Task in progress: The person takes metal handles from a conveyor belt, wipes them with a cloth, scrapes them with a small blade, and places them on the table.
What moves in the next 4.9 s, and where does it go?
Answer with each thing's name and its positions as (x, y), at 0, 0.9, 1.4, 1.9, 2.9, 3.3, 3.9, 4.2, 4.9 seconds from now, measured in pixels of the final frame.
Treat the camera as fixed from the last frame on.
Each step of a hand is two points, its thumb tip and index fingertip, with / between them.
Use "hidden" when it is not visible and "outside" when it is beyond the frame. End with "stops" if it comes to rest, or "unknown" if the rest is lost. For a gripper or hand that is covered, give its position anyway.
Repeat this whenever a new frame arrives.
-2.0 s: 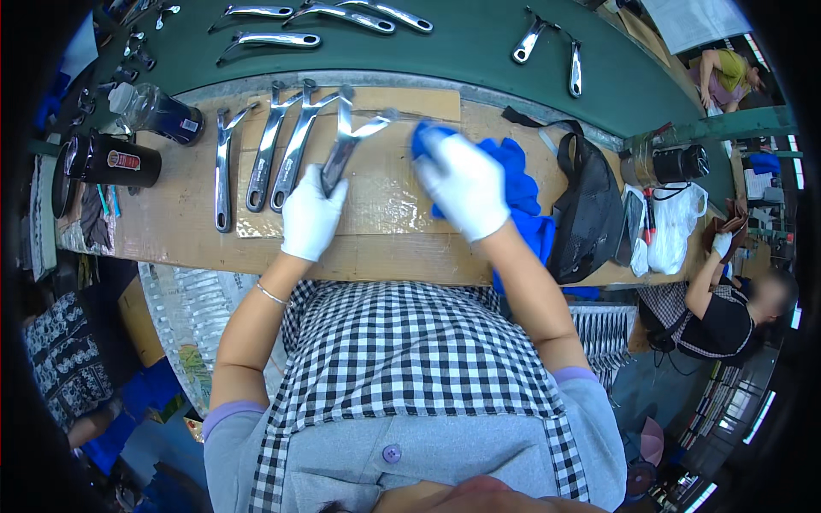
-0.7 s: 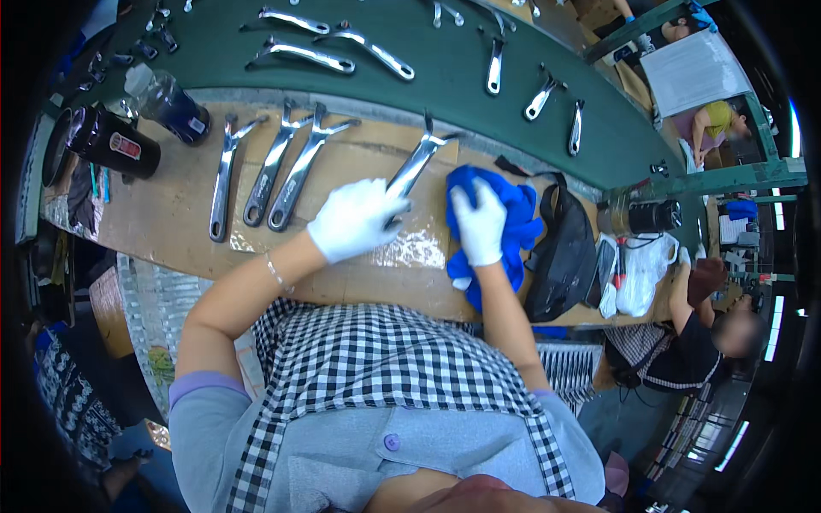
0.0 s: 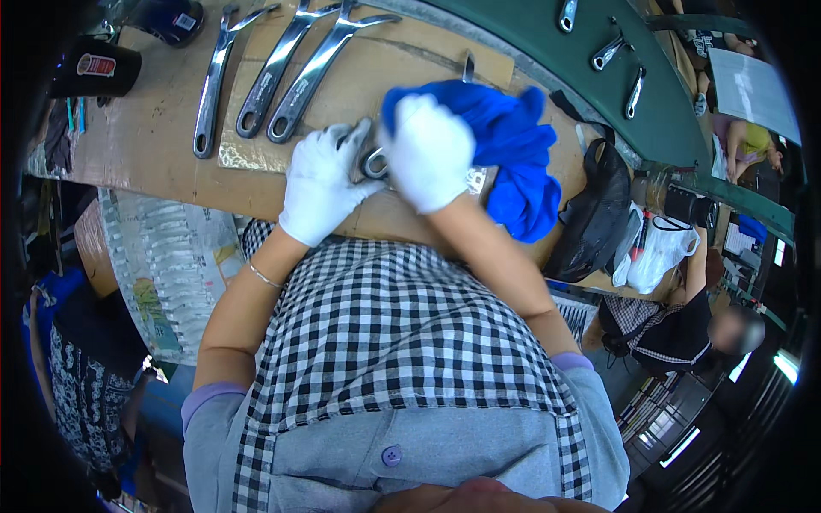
blue cloth: (507, 144) (511, 162) (509, 164) (532, 182) (529, 159) (522, 159) (542, 162) (543, 171) (544, 185)
forked metal handle: (382, 159) (423, 121) (421, 123) (422, 126) (402, 143) (397, 133) (413, 146) (440, 96) (618, 59)
forked metal handle: outside outside outside outside outside outside outside outside (507, 51)
left hand: (369, 178)/(366, 119) (390, 171)/(392, 128) (395, 172)/(391, 133) (395, 174)/(393, 129) (412, 151)/(412, 155) (409, 155)/(399, 159) (398, 152)/(393, 134) (435, 122)/(431, 85) (482, 105)/(486, 79)
right hand: (387, 121)/(410, 114) (416, 177)/(407, 147) (416, 185)/(409, 155) (470, 171)/(484, 150) (440, 126)/(434, 104) (437, 117)/(448, 101) (475, 134)/(483, 116) (481, 151)/(493, 142) (474, 154)/(488, 141)

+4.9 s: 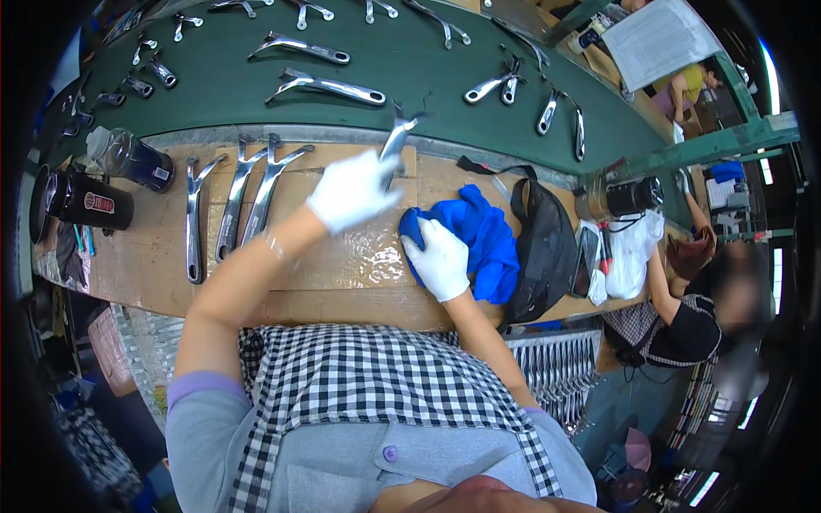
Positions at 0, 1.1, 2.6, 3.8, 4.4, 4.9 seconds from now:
blue cloth: (477, 241) (463, 215) (452, 226) (451, 247) (450, 240) (442, 244)
forked metal handle: (395, 144) (355, 247) (330, 255) (330, 252) (331, 263) (327, 260)
left hand: (399, 193)/(397, 169) (343, 302)/(338, 251) (337, 267)/(353, 268) (326, 263)/(315, 250) (331, 270)/(322, 257) (356, 258)/(354, 268)
right hand: (409, 236)/(417, 221) (375, 169)/(395, 165) (351, 217)/(339, 202) (373, 236)/(383, 220) (391, 233)/(373, 215) (352, 217)/(357, 199)

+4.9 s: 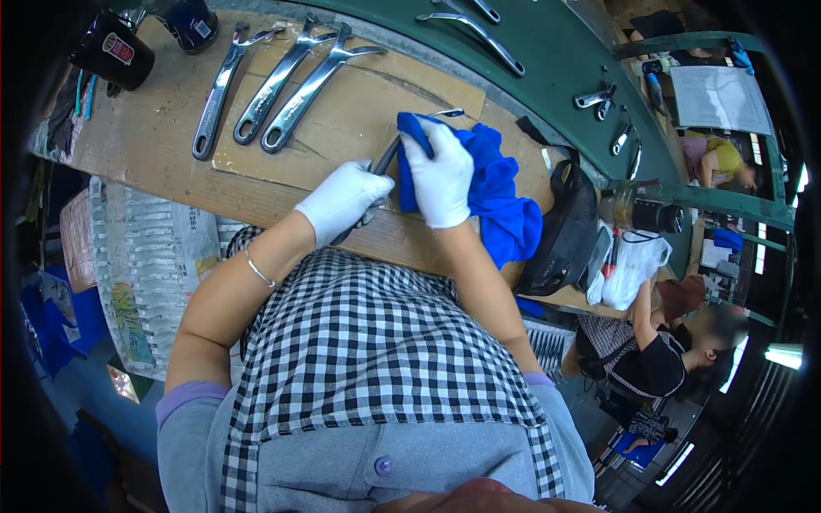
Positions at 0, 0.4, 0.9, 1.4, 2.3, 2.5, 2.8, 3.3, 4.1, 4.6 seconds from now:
blue cloth: (490, 190) (498, 189) (497, 192) (497, 186) (468, 190) (499, 204) (495, 197) (487, 190) (489, 188) (481, 189)
forked metal handle: (384, 163) (400, 139) (584, 106) stops
forked metal handle: (480, 36) (480, 36) (481, 42) (413, 140) (396, 151) (396, 151) (398, 151) (406, 143) stops
left hand: (394, 178)/(386, 189) (397, 176)/(376, 172) (506, 63)/(490, 42) (394, 188)/(410, 140) (333, 188)/(349, 142) (333, 183)/(350, 147) (376, 200)/(376, 151) (379, 194)/(376, 151) (375, 192)/(374, 158) (376, 193)/(378, 152)
right hand: (405, 134)/(415, 118) (461, 158)/(469, 149) (432, 174)/(443, 160) (471, 130)/(485, 129) (358, 208)/(377, 203) (424, 190)/(438, 185) (416, 185)/(420, 159) (401, 186)/(395, 160) (398, 171)/(393, 156) (394, 188)/(391, 178)

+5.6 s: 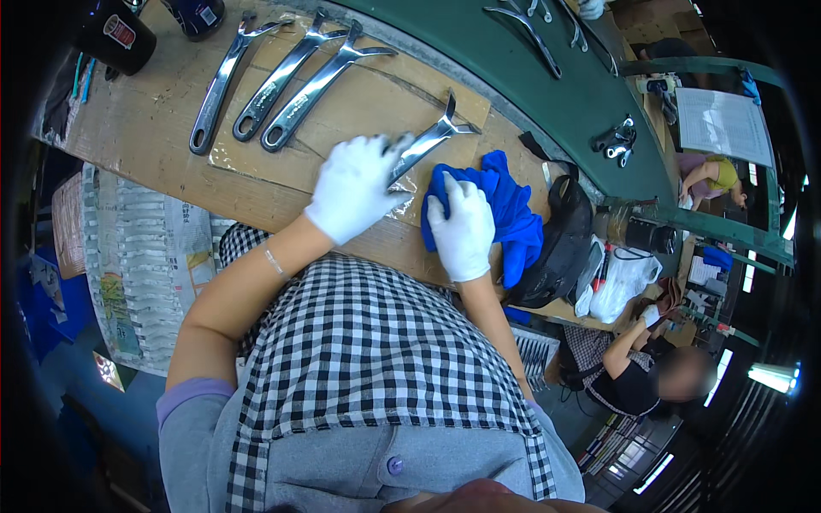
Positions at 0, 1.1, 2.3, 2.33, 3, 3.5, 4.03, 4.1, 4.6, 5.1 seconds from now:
blue cloth: (503, 212) (505, 208) (487, 208) (487, 209) (480, 204) (500, 207) (497, 188) (496, 187) (455, 211) (490, 220)
forked metal handle: (421, 147) (385, 147) (434, 100) (449, 98) (609, 133) stops
forked metal handle: (532, 36) (532, 36) (532, 36) (532, 36) (529, 64) (399, 131) (377, 174) (381, 174) (389, 164) (389, 166)
left hand: (401, 189)/(407, 139) (367, 171)/(358, 166) (399, 119)/(395, 94) (416, 114)/(413, 92) (544, 85)/(535, 68) (378, 183)/(404, 147) (335, 224)/(346, 177) (337, 224)/(348, 175) (327, 211)/(341, 159) (356, 219)/(359, 167)
right hand: (437, 197)/(448, 177) (445, 167)/(446, 152) (421, 165)/(427, 159) (418, 168)/(425, 159) (404, 185)/(416, 162) (430, 167)/(440, 156) (421, 100)/(439, 103) (428, 95)/(444, 101) (338, 223)/(356, 215) (423, 200)/(437, 182)

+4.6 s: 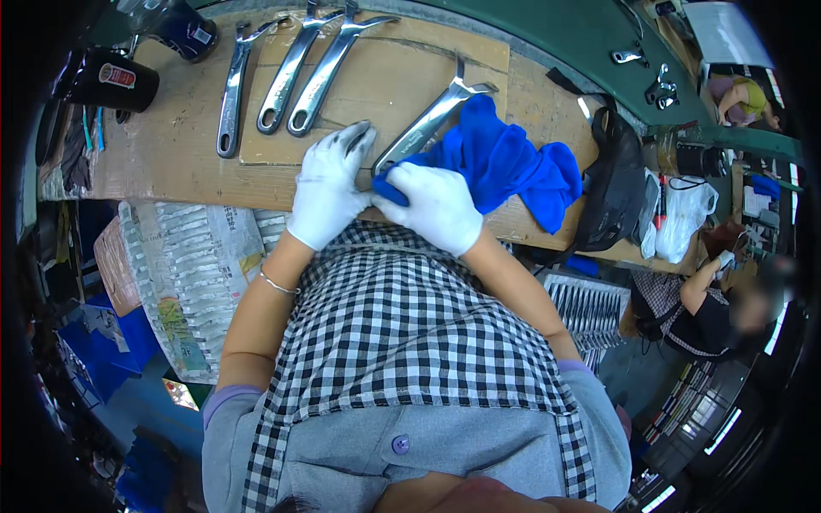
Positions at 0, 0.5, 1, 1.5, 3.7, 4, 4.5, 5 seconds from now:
blue cloth: (500, 160) (539, 163) (547, 130) (515, 156) (521, 159) (521, 162) (537, 163) (532, 162)
left hand: (371, 187)/(373, 132) (402, 188)/(393, 135) (403, 180)/(398, 133) (407, 176)/(398, 130) (405, 173)/(396, 137) (402, 174)/(400, 135) (406, 170)/(400, 128) outside
right hand: (384, 195)/(400, 184) (466, 156)/(476, 135) (473, 55)/(491, 58) (423, 174)/(416, 151) (424, 173)/(418, 150) (420, 174)/(419, 160) (458, 151)/(464, 138) (518, 3)/(527, 1)

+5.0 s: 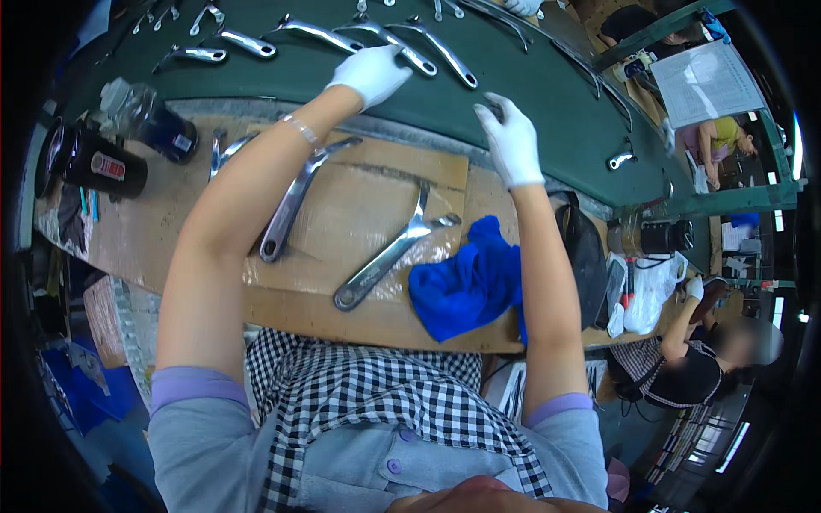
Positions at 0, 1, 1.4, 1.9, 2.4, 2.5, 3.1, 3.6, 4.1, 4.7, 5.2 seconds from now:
forked metal handle: (395, 42) (341, 19) (267, 69) (213, 151) (218, 152) (207, 198) stops
forked metal handle: (321, 35) (339, 57) (262, 147) (209, 245) stops
small flat blade: hidden hidden (548, 203) (522, 203) (400, 259) (420, 287) (400, 305) stops
left hand: (412, 73)/(398, 51) (322, 43)/(323, 41) (261, 110)/(263, 84) (201, 191)/(201, 157) (222, 164)/(203, 147) (244, 181)/(230, 158) (367, 301)/(359, 261) stops
right hand: (480, 109)/(491, 102) (372, 224)/(383, 202) (557, 213)/(563, 213) (521, 222)/(527, 216) (413, 330)/(404, 268) (404, 319)/(408, 286) (380, 309)/(388, 297) (387, 298)/(391, 287) stops

